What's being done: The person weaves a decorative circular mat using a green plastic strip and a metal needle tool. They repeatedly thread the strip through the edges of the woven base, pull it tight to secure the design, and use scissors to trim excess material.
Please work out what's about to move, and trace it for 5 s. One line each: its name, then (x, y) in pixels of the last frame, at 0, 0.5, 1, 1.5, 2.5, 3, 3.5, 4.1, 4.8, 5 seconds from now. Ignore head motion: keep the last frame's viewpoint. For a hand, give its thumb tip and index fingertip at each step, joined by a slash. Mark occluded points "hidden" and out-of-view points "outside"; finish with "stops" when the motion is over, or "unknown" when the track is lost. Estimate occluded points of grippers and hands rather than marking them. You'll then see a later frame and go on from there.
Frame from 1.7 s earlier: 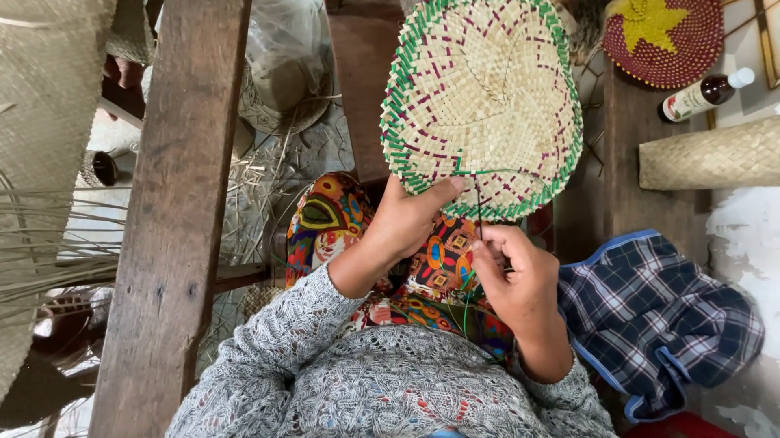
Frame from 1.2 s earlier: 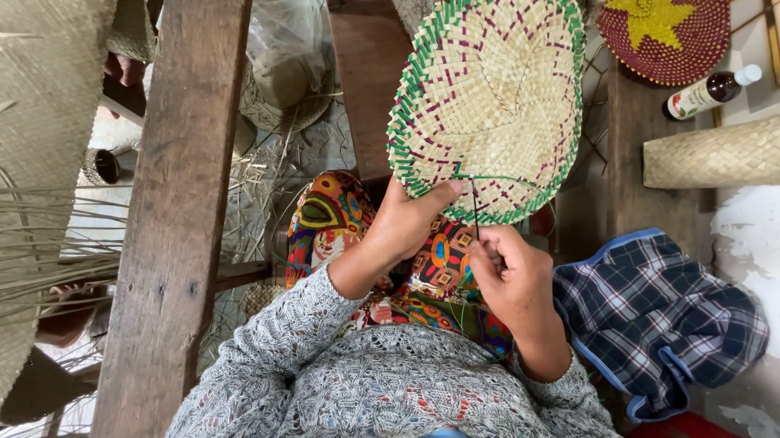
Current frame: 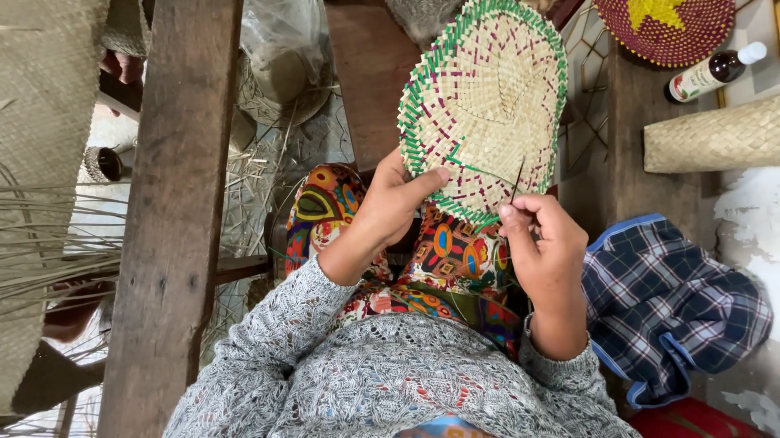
round woven straw mat with green rim: (484, 112) (477, 114) (464, 125) (445, 152) (434, 187) (425, 179) (411, 187) (402, 200) (415, 188) (422, 188)
long metal needle: (517, 183) (510, 151) (477, 140) (433, 153) (433, 172) hidden hidden hidden (368, 167) (368, 167)
long green plastic strip: (485, 174) (478, 170) (454, 171) (437, 186) (426, 194) (412, 203) (414, 204) (420, 181) (427, 156) (429, 154)
left hand: (450, 173)/(448, 146) (444, 147)/(443, 121) (415, 126)/(410, 54) (405, 129)/(388, 63) (428, 166)/(435, 154) (389, 179)/(392, 159) (371, 195)/(370, 171) (377, 185)/(376, 185) (386, 164)/(383, 162) (397, 182)/(403, 177)
right hand: (507, 206)/(512, 207) (508, 176)/(515, 172) (510, 133)/(504, 127) (472, 144)/(469, 139) (448, 164)/(448, 155) (437, 238)/(432, 233) (474, 74)/(471, 77) (397, 145)/(387, 131) (381, 200)/(383, 193) (387, 192)/(391, 191)

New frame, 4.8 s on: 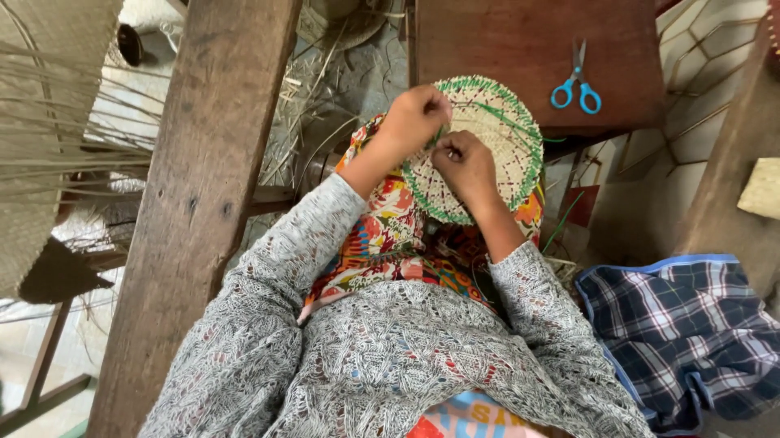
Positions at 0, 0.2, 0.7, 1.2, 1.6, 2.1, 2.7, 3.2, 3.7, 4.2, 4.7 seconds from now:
round woven straw mat with green rim: (473, 148) (484, 150) (486, 154) (486, 163) (483, 161) (489, 167) (497, 176) (486, 157) (482, 160) (508, 163) (501, 150)
long metal needle: (461, 103) (461, 103) (461, 103) (461, 103) (461, 103) hidden hidden hidden hidden (508, 158) hidden
long green plastic strip: (500, 116) (510, 114) (439, 105) (496, 165) (524, 61) (554, 127) (585, 148) (523, 141) (458, 133) (489, 112) (515, 43)
left hand: (451, 114)/(448, 110) (462, 137)/(473, 134) outside (460, 96)/(476, 85) (464, 99)/(491, 96) (523, 124)/(538, 114) (541, 97)/(549, 79) unknown
right hand: (432, 153)/(436, 145) (443, 146)/(447, 145) (446, 159)/(447, 157) (447, 189)/(451, 187) (450, 184)/(464, 188) (434, 197)/(441, 211) (443, 215)/(451, 209) (481, 183)/(486, 189) (484, 172)/(490, 180) (511, 173)/(512, 177) (485, 166)/(487, 172)

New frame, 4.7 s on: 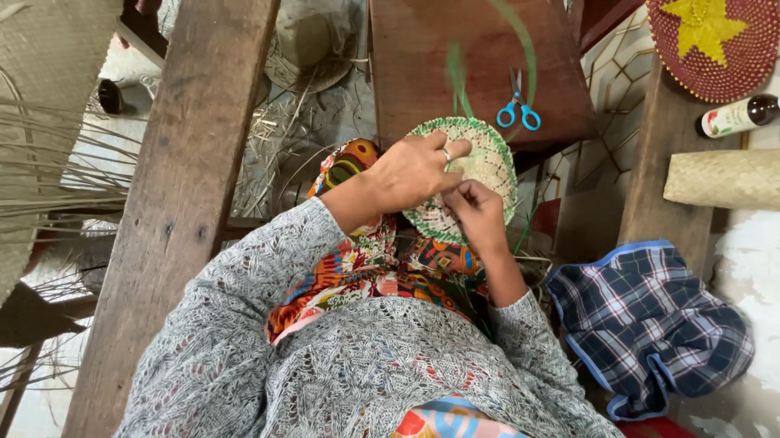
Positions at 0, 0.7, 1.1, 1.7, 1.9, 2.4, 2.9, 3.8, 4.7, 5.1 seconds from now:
round woven straw mat with green rim: (458, 179) (450, 213) (450, 213) (450, 213) (450, 213) (458, 225) (451, 230) stops
long green plastic strip: (458, 88) (445, 108) (471, 169) (466, 99) (477, 139) (474, 241) (506, 212) (558, 184) (579, 182) (466, 114)
left hand: (450, 175)/(458, 178) (445, 134)/(444, 130) (448, 135)/(451, 129) (429, 139)/(427, 116) (453, 200)/(479, 191) (441, 190)/(437, 205) (501, 157)/(522, 139) (485, 171)/(471, 171) (463, 171)/(455, 169) (479, 123)/(469, 143)
right hand: (447, 195)/(450, 200) (467, 198)/(443, 203) (501, 233)/(495, 254) (672, 114)/(664, 108) (532, 190)/(527, 204) (495, 180)/(496, 175) (539, 167)/(512, 139) (547, 160)/(540, 159) (715, 196)/(698, 200) (506, 187)/(517, 165)

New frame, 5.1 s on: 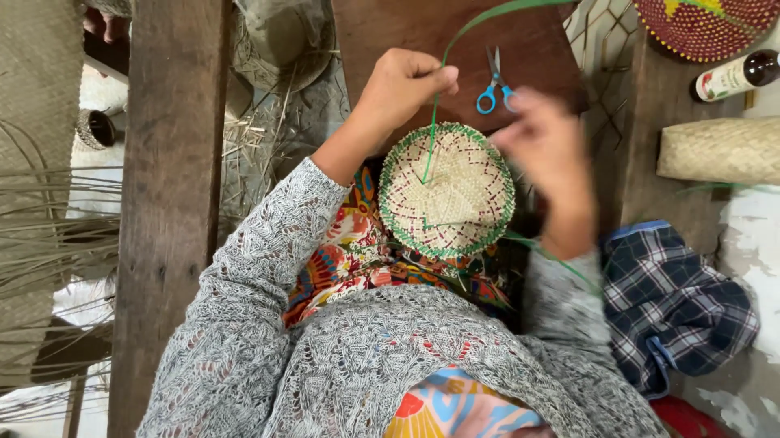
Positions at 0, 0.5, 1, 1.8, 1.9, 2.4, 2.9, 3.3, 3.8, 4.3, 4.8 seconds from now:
round woven straw mat with green rim: (446, 190) (446, 190) (446, 190) (455, 188) (459, 185) (388, 92) (397, 123) (399, 123) (401, 96) (390, 99) (406, 114)
long metal needle: hidden (436, 156) hidden hidden hidden hidden hidden hidden (452, 144) (414, 150) (399, 153)
long green plastic strip: (444, 63) (453, 94) (501, 129) (533, 89) (543, 80) (495, 13) (344, 28) (371, 112) (395, 75) (372, 80) (373, 72)
left hand: (459, 72)/(452, 96) (461, 34)/(466, 57) (428, 152)/(396, 155) (453, 220)/(425, 220) (453, 222)/(435, 223) (410, 157)/(381, 152) (395, 168)/(385, 158) (404, 168)/(397, 153) (399, 172)/(383, 149) (401, 161)/(387, 138) (407, 165)/(404, 156)
right hand: (498, 139)/(508, 113) (430, 165)/(430, 158) (501, 146)/(492, 150) (478, 172)/(477, 168) (497, 159)/(493, 159) (518, 58)/(502, 66) (425, 42)/(431, 40) (423, 158)/(427, 157) (461, 139)/(464, 133) (419, 160)/(429, 154) (405, 146)/(410, 137)

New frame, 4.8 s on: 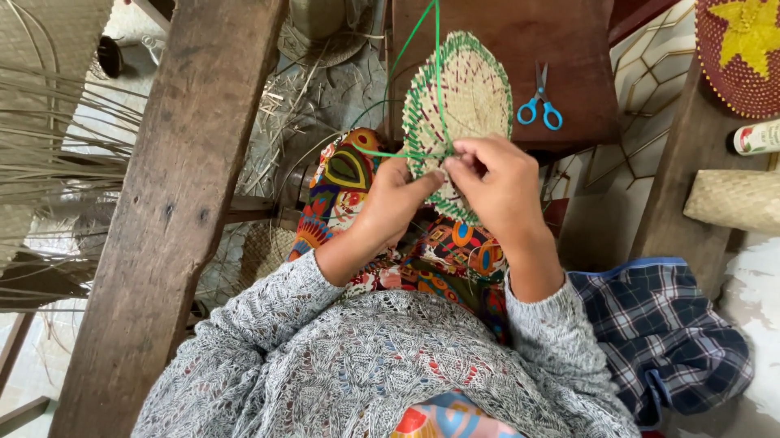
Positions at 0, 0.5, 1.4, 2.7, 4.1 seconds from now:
round woven straw mat with green rim: (458, 122) (451, 156) (424, 126) (341, 1) (497, 154)
long metal needle: (444, 158) hidden hidden hidden (499, 175)
long green plastic strip: (439, 73) (604, 114) (489, 8) (552, 78) (596, 134)
left hand: (442, 172)/(439, 163) (433, 185)/(425, 154) (405, 171)/(398, 136) (297, 95)/(345, 56) (455, 204)/(452, 175)
right hand: (451, 153)/(459, 145) (736, 63)/(723, 66) outside (654, 156)/(650, 161) (547, 135)/(527, 142)

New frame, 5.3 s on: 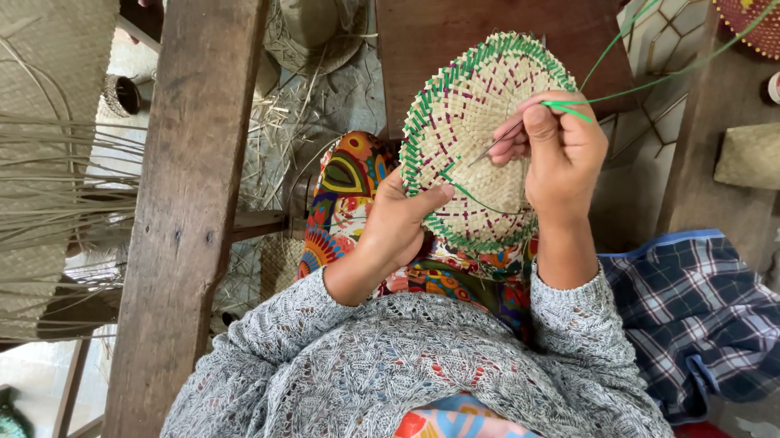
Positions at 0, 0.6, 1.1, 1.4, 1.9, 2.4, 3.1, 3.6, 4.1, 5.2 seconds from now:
round woven straw mat with green rim: (487, 141) (476, 116) (489, 136) (491, 139) (493, 145) (500, 142) (491, 145) (497, 141) stops
long metal needle: (494, 144) (493, 156) (492, 167) (493, 166) (487, 173) (508, 163) (490, 171) (500, 158) (492, 164) (503, 168)
long green plastic strip: (609, 97) (525, 71) (613, 127) (616, 145) (572, 139) (620, 126) (624, 180) (620, 111) (602, 137) (629, 148)
left hand: (457, 188)/(447, 164) (443, 174)/(436, 157) (454, 178)/(450, 150) (457, 180)/(453, 148) (458, 188)/(458, 160) (460, 186)/(458, 158) (451, 187)/(450, 158) (452, 184)/(450, 152) (451, 183)/(448, 149) (466, 190)/(455, 159)
right hand: (537, 104)/(520, 114) (480, 179)/(478, 189) (530, 136)/(518, 140) (534, 137)/(521, 140) (519, 138)/(509, 143) (561, 126)/(546, 128) (525, 144)/(518, 148) (551, 119)/(538, 124) (533, 133)/(526, 136) (551, 141)/(546, 142)

